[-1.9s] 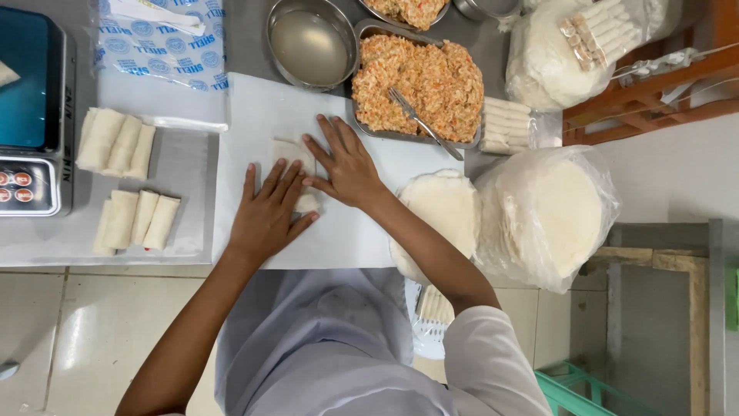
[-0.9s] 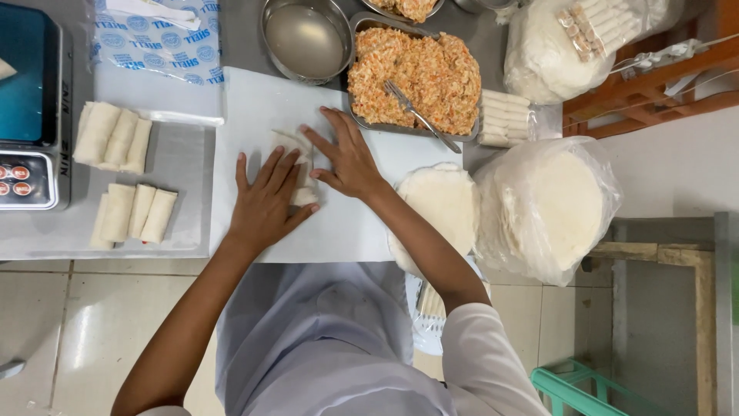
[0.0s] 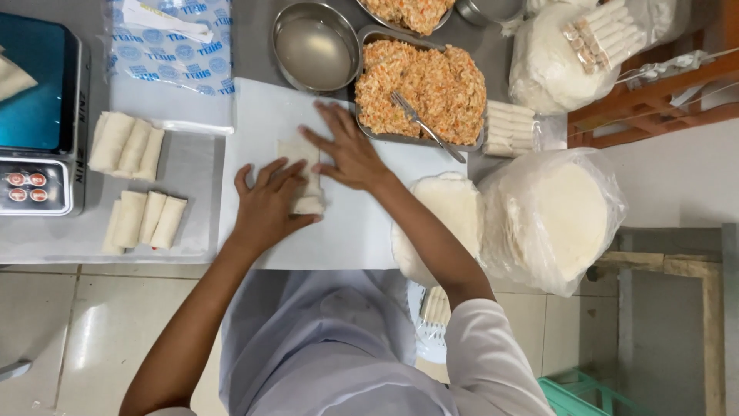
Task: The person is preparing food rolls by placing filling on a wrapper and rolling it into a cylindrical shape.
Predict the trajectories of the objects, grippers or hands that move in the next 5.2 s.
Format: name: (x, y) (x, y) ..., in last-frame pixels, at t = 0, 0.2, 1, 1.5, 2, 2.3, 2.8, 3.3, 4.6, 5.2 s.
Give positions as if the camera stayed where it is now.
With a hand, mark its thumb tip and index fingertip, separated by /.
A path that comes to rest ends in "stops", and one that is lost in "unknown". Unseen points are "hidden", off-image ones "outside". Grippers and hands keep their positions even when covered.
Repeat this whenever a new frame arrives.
filled spring roll: (301, 177) (301, 177) (301, 169) (299, 163) (296, 157) (298, 154) (298, 142) (272, 190) (154, 221) (154, 221)
thin round wrapper: hidden hidden hidden hidden hidden hidden hidden hidden (363, 243) (321, 206)
thin round wrapper: hidden hidden hidden hidden hidden hidden hidden hidden (371, 243) (323, 207)
left hand: (316, 220)/(304, 184) (310, 218)/(304, 186) (294, 198)/(294, 192) (287, 173)/(284, 175) (279, 154)/(276, 156) (286, 159)/(288, 152) (286, 142)/(282, 139) (249, 172)/(271, 166) (332, 254)/(308, 213) (290, 236)/(283, 215)
right hand: (309, 179)/(299, 136) (314, 206)/(310, 153) (311, 197)/(306, 192) (311, 182)/(305, 179) (317, 165)/(309, 159) (313, 165)/(304, 153) (308, 151)/(302, 134) (305, 192)/(288, 176) (404, 221)/(403, 206) (369, 232)/(370, 225)

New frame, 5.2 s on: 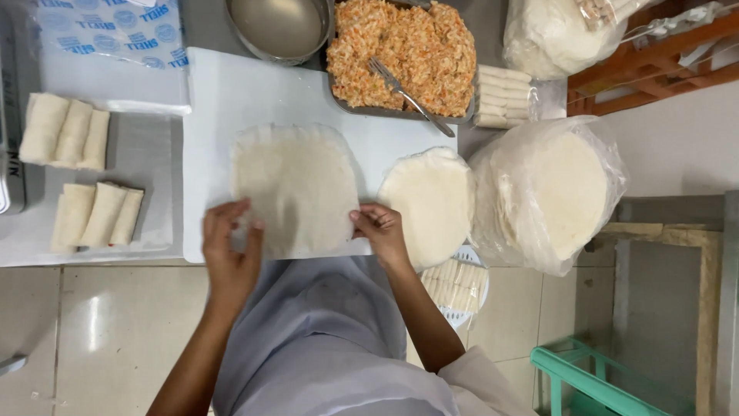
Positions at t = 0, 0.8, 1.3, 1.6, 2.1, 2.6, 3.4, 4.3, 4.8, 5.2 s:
thin round wrapper: (296, 191) (297, 182) (310, 213) (320, 190) (291, 203) (235, 196) (142, 194) (281, 216) (251, 187) (246, 189)
thin round wrapper: (298, 192) (301, 187) (317, 230) (332, 237) (387, 207) (415, 212) (432, 205) (414, 207) stops
left hand: (261, 225)/(251, 203) (309, 215)/(319, 205) (317, 216)/(306, 194) (314, 206)/(313, 202) (228, 175)/(233, 186) (176, 155)/(178, 183) (87, 149)/(87, 145) (232, 185)/(236, 179) (189, 168)/(193, 147) (285, 193)/(242, 151)
right hand: (351, 215)/(352, 208) (336, 206)/(350, 180) (331, 207)/(321, 207) (336, 207)/(338, 196) (434, 187)/(425, 189) (483, 202)/(477, 198) (468, 210)/(476, 194) (343, 160)/(343, 172) (268, 62)/(289, 48) (251, 167)/(251, 123)

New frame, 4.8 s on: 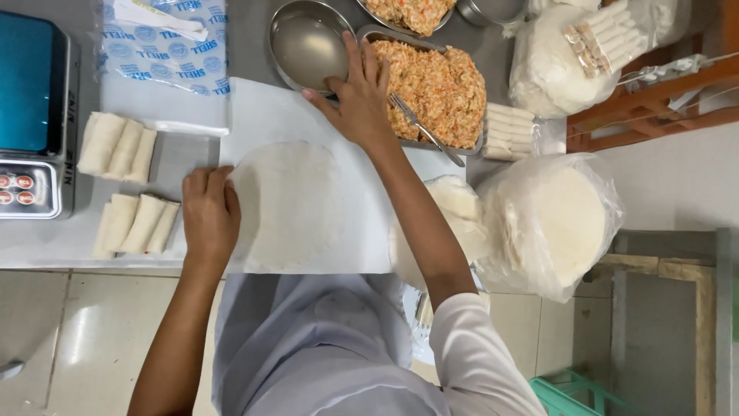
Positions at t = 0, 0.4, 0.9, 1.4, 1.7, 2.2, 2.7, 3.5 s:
metal fork: (426, 131) (426, 131) (418, 126) (436, 132) (434, 136) (414, 148) (344, 227) (331, 232)
scoop of orange filling: hidden hidden hidden hidden (394, 122) (372, 138) (291, 238) (294, 239)
left hand: (223, 185)/(230, 166) (309, 212)/(272, 171) (308, 216)/(273, 170) (309, 215)/(275, 171) (309, 214)/(275, 171) (305, 237)/(268, 179) (280, 270)/(273, 263) (275, 265)/(275, 263)
right hand: (304, 94)/(322, 83) (278, 186)/(282, 146) (426, 137)/(435, 138) (440, 139)/(438, 138) (443, 139)/(440, 142) (421, 158)/(417, 159) (357, 224)/(373, 228) (342, 230)/(358, 236)

